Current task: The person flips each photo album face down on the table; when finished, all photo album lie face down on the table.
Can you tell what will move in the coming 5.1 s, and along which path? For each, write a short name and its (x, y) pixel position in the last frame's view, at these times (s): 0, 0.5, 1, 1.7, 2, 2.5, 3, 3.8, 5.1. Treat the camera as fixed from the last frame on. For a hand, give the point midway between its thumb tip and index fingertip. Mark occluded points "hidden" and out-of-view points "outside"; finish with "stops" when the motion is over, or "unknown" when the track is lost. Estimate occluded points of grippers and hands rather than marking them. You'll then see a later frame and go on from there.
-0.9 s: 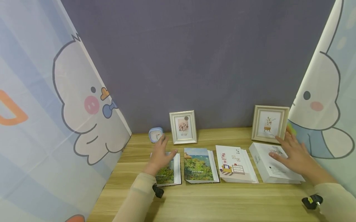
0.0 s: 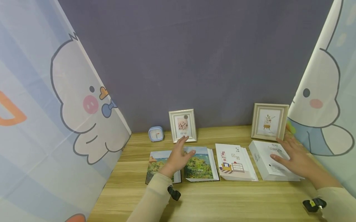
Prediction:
left hand: (192, 145) (204, 148) (215, 149) (234, 155) (240, 155) (252, 160) (262, 166) (266, 171) (267, 167)
right hand: (280, 148) (280, 151) (283, 156) (284, 161) (284, 162) (282, 166) stops

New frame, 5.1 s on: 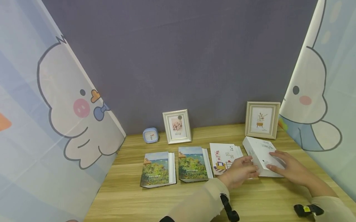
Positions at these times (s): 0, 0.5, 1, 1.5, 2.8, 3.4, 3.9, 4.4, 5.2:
white photo album with black text: (266, 157) (265, 154) (264, 154) (262, 153) (267, 153) (270, 153) (272, 154) (273, 155) (272, 157)
left hand: (260, 165) (257, 162) (257, 161) (259, 161) (268, 166) (270, 174) (270, 178) stops
right hand: (273, 163) (274, 159) (274, 159) (274, 158) (282, 153) (285, 151) (295, 153) unknown

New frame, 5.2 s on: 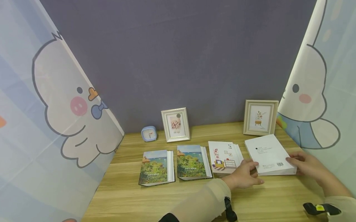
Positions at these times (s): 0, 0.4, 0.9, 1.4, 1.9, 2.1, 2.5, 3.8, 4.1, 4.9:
left hand: (266, 176) (266, 177) (266, 176) (258, 168) (242, 165) (236, 164) (223, 160) (209, 159) (210, 159) (214, 164)
right hand: (295, 159) (294, 161) (294, 161) (293, 156) (284, 152) (281, 153) (264, 158) (233, 162) (232, 163) (234, 166)

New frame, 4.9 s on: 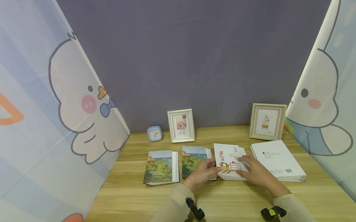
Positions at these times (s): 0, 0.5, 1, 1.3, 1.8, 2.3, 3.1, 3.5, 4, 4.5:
white and pink photo album with room illustration: (233, 162) (232, 161) (231, 160) (230, 159) (229, 158) (228, 158) (225, 156) (225, 156) (227, 155) (234, 157)
left hand: (219, 166) (220, 165) (219, 163) (218, 161) (219, 162) (219, 162) (219, 161) (220, 161) (225, 162) (231, 164)
right hand: (239, 169) (239, 168) (237, 167) (236, 166) (235, 165) (234, 164) (232, 164) (231, 163) (234, 159) (243, 154)

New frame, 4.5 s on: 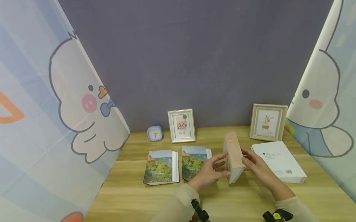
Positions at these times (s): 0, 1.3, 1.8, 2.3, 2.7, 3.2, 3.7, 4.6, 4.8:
white and pink photo album with room illustration: (234, 157) (240, 160) (241, 161) (241, 162) (240, 162) stops
left hand: (231, 165) (234, 175) (235, 175) (234, 176) (232, 176) (232, 176) (232, 176) (232, 175) (229, 171)
right hand: (243, 155) (254, 156) (256, 159) (256, 162) (254, 164) (253, 166) (253, 167) (252, 170) (252, 167)

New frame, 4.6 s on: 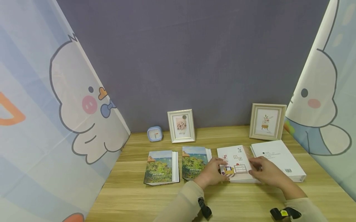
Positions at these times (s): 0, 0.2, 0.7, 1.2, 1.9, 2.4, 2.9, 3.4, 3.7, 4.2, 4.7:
left hand: (232, 174) (229, 170) (209, 158) (182, 159) (177, 167) (182, 170) (183, 172) (183, 172) (183, 171) (181, 167) (182, 168)
right hand: (251, 170) (252, 166) (241, 162) (228, 160) (209, 164) (203, 173) (203, 175) (203, 175) (202, 175) (201, 173) (199, 170)

